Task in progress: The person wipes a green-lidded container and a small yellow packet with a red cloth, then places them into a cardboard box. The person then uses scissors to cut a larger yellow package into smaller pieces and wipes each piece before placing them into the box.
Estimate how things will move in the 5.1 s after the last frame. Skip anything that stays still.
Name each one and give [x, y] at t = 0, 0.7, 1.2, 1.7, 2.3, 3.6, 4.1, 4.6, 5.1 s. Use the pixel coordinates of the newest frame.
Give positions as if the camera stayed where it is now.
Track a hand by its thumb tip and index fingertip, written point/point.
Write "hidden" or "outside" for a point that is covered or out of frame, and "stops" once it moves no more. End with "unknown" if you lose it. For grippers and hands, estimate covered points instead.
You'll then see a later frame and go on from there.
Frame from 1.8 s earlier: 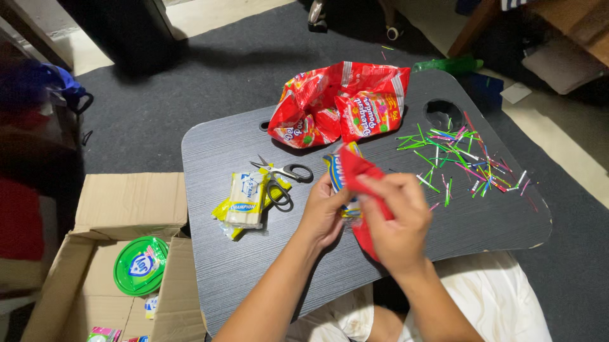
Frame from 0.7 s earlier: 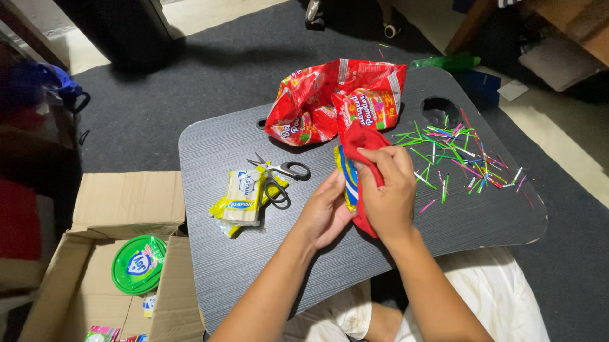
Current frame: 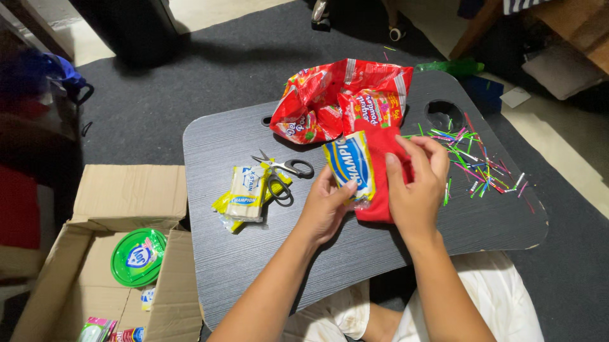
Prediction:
yellow and blue Champion packet: [350, 168] [366, 169] [361, 170] [363, 177] [349, 191] [353, 189] [358, 190] [349, 160] [341, 171]
left hand: [355, 183]/[353, 161] [358, 184]/[358, 166] [355, 180]/[354, 166] [356, 179]/[354, 165] [340, 171]/[337, 163] [345, 170]/[346, 163] [351, 182]/[352, 168] [337, 171]/[337, 151] [344, 194]/[329, 165]
right hand: [389, 157]/[399, 140] [374, 167]/[391, 137] [368, 166]/[394, 135] [374, 157]/[392, 140] [352, 174]/[361, 153] [365, 175]/[364, 164] [362, 170]/[369, 147] [384, 168]/[369, 151] [356, 162]/[358, 147]

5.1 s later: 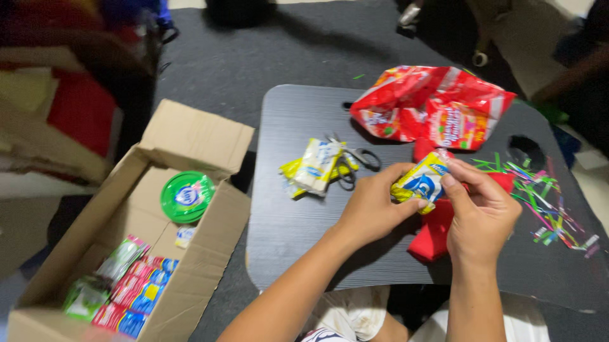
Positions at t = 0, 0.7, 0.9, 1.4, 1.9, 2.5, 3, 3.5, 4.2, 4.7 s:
red cloth: [445, 209] [445, 209] [445, 209] [445, 209] [445, 209] [445, 209] [450, 211] [415, 212] [404, 229] [405, 232]
yellow and blue Champion packet: [422, 181] [145, 216] [168, 229] [191, 227] stops
white soap bar in yellow wrapper: [317, 164] [317, 164] [317, 164] [317, 164] [317, 164] [334, 158] [351, 147] [401, 172] [404, 170] [409, 168]
left hand: [420, 204]/[412, 172] [151, 226]/[141, 219] [171, 235]/[164, 234] [197, 238]/[188, 244] [163, 220]/[165, 220] [345, 175]/[327, 132] [334, 137]/[361, 121] [388, 154]/[424, 158] [389, 154]/[423, 159] [397, 159]/[432, 167]
right hand: [444, 178]/[452, 164] [184, 213]/[180, 186] [181, 211]/[178, 185] [186, 210]/[184, 190] [250, 176]/[247, 166] [405, 164]/[410, 148] [435, 183]/[433, 170] [413, 189]/[413, 169] [392, 199]/[395, 187] [398, 195]/[400, 185]

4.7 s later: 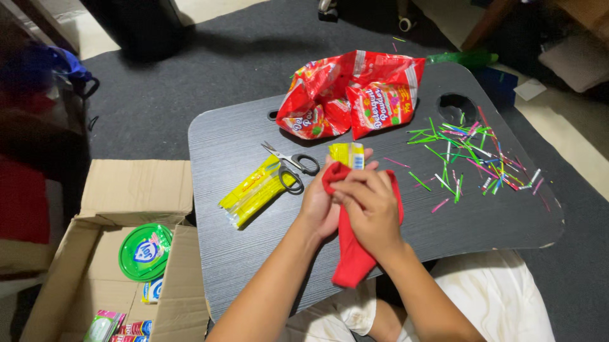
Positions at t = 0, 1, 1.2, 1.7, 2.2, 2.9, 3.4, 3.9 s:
red cloth: [357, 228] [363, 217] [366, 228] [363, 231] [387, 209] [358, 229] [355, 213] [367, 207]
white soap bar in yellow wrapper: [346, 161] [350, 181] [352, 178] [349, 165] [354, 173] [348, 157] [353, 156] [354, 163]
left hand: [330, 157]/[366, 154] [344, 163]/[371, 160] [339, 164]/[369, 159] [333, 162]/[362, 155] [351, 171]/[358, 158] [328, 161]/[358, 153] [340, 165]/[358, 158] [355, 177]/[358, 151]
right hand: [339, 195]/[337, 184] [363, 180]/[363, 168] [357, 193]/[355, 183] [347, 200]/[344, 190] [401, 170]/[405, 162] [348, 191]/[345, 180] [357, 177]/[359, 167] [391, 163]/[390, 157]

